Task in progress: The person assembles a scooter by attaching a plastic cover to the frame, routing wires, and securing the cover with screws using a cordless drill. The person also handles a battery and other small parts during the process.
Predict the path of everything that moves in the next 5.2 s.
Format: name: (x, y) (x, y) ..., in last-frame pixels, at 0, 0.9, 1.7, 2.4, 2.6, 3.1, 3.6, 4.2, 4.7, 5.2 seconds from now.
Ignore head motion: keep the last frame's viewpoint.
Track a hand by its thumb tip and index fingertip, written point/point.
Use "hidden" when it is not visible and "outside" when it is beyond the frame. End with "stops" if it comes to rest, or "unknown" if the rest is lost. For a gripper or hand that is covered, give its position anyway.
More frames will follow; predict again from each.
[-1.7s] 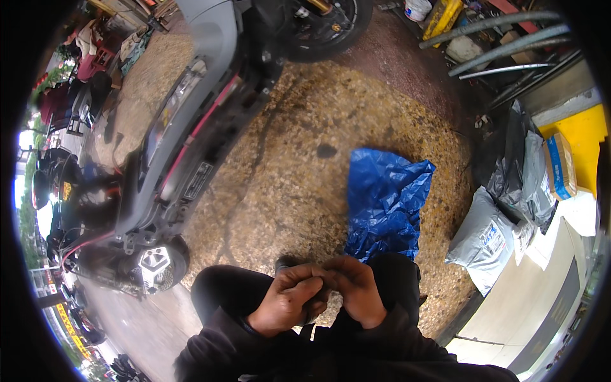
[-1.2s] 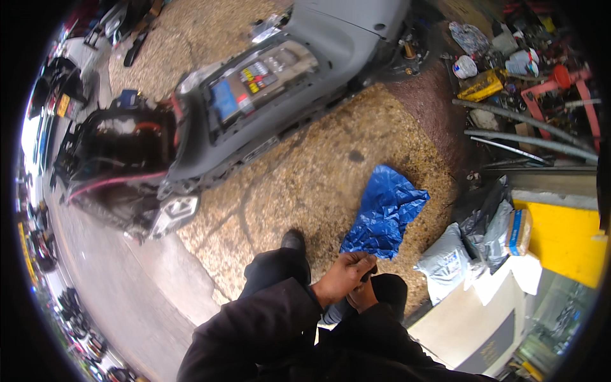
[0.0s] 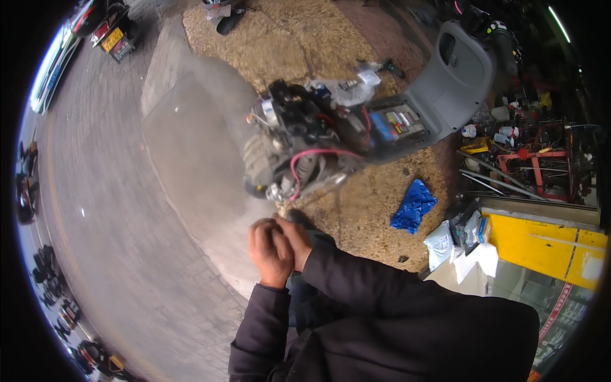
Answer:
small black plastic part: (352, 202) (225, 97) (303, 66) (320, 90) (316, 95) hidden hidden hidden hidden hidden
left hand: (277, 231)/(276, 226) (184, 87)/(188, 87) (234, 47)/(239, 46) (264, 32)/(263, 33) (266, 35)/(265, 37) (293, 8)/(294, 9) outside outside outside outside/(408, 0)
right hand: (277, 218)/(272, 233) (232, 91)/(224, 98) (309, 66)/(304, 64) (325, 90)/(324, 89) (327, 94)/(326, 96) (315, 72)/(313, 72) (318, 39)/(315, 43) (352, 20)/(349, 23) (361, 24)/(358, 27) (376, 35)/(372, 37)

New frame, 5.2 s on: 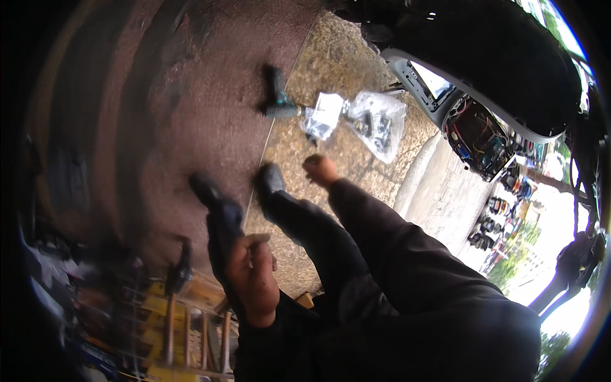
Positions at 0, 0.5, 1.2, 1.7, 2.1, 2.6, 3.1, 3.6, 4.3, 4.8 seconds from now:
small metal screw clip: hidden hidden hidden hidden hidden (348, 119) hidden hidden (359, 62) (363, 62)
left hand: (261, 245)/(268, 242) (265, 109)/(269, 113) (302, 76)/(299, 83) (304, 72)/(301, 77) (304, 69)/(302, 74) (310, 74)/(308, 78) (346, 79)/(347, 89) (368, 46)/(374, 32) (360, 42)/(362, 32) (361, 56)/(365, 64)
right hand: (304, 165)/(304, 164) (327, 154)/(324, 157) (339, 114)/(339, 115) (343, 114)/(346, 112) (344, 117)/(345, 115) (344, 118)/(347, 118) (342, 83)/(344, 81) (336, 69)/(338, 66) (352, 64)/(354, 63) (358, 64)/(357, 61)

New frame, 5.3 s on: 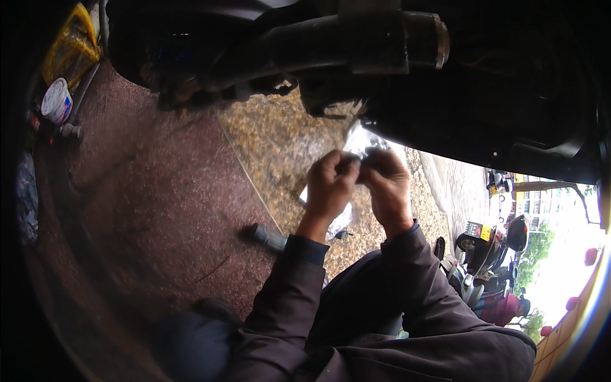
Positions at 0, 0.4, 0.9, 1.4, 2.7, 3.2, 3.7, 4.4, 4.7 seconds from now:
small metal screw clip: (361, 158) (361, 159) (360, 159) (356, 156) (353, 155) (348, 157) (377, 149) (394, 138) (396, 139)
left hand: (353, 162)/(356, 163) (354, 163)/(353, 168) (353, 162)/(353, 165) (349, 161)/(351, 162) (346, 158)/(346, 153) (346, 166)/(346, 163) (313, 137)/(297, 108) (328, 141)/(323, 106) (320, 139)/(314, 103)
right hand: (364, 167)/(366, 151) (362, 166)/(360, 162) (361, 165)/(360, 164) (359, 164)/(357, 164) (359, 160)/(354, 150) (353, 163)/(348, 157) (380, 153)/(375, 146) (400, 139)/(396, 127) (396, 142)/(393, 127)

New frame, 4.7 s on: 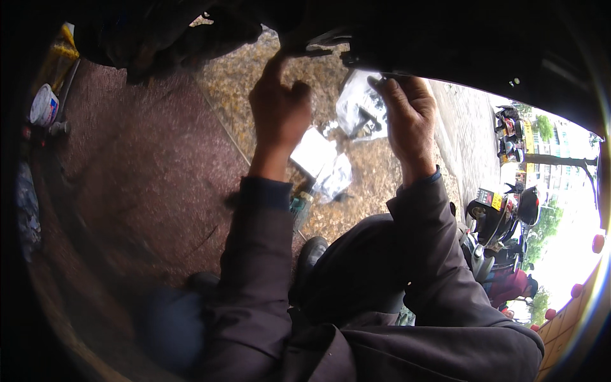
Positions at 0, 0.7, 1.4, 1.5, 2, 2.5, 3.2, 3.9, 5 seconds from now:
small metal screw clip: (387, 78) (384, 79) (382, 75) (385, 72) (386, 76) (384, 87) (262, 198) hidden hidden
left hand: (295, 85)/(285, 47) (301, 89)/(288, 48) (304, 89)/(296, 50) (297, 86)/(296, 48) (295, 89)/(293, 49) (295, 100)/(284, 56) (247, 203)/(247, 194) unknown
right hand: (387, 81)/(383, 65) (388, 81)/(383, 65) (389, 77)/(382, 59) (388, 76)/(383, 62) (390, 79)/(383, 66) (384, 89)/(377, 81) (275, 208)/(269, 197) unknown

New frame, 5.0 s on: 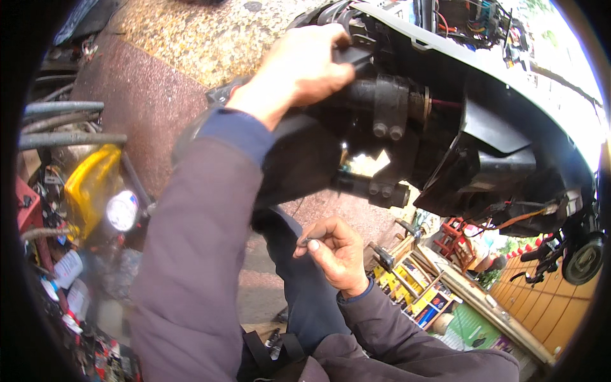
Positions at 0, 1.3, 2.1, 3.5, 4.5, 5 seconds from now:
small metal screw clip: (307, 242) (363, 39) hidden hidden hidden hidden
left hand: (347, 67)/(343, 40) (330, 58)/(331, 38) (328, 48)/(328, 33) (323, 53)/(324, 36) (319, 51)/(319, 32) (318, 50)/(321, 36)
right hand: (311, 242)/(310, 238) (355, 48)/(359, 43) (388, 36)/(389, 27) (380, 40)/(393, 35) (382, 37)/(394, 30) (377, 34)/(384, 26)

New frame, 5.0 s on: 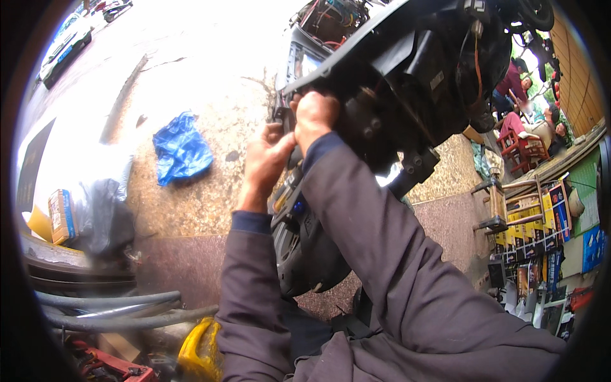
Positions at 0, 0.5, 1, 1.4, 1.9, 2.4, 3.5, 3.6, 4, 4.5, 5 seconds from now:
right hand: (311, 96)/(308, 88) (303, 91)/(302, 90) (303, 94)/(303, 88) (306, 97)/(305, 86) (305, 93)/(302, 83) (308, 96)/(306, 84) (303, 94)/(295, 95) (304, 94)/(294, 98) (303, 93)/(297, 94) (310, 92)/(305, 81) (296, 91)/(297, 97)

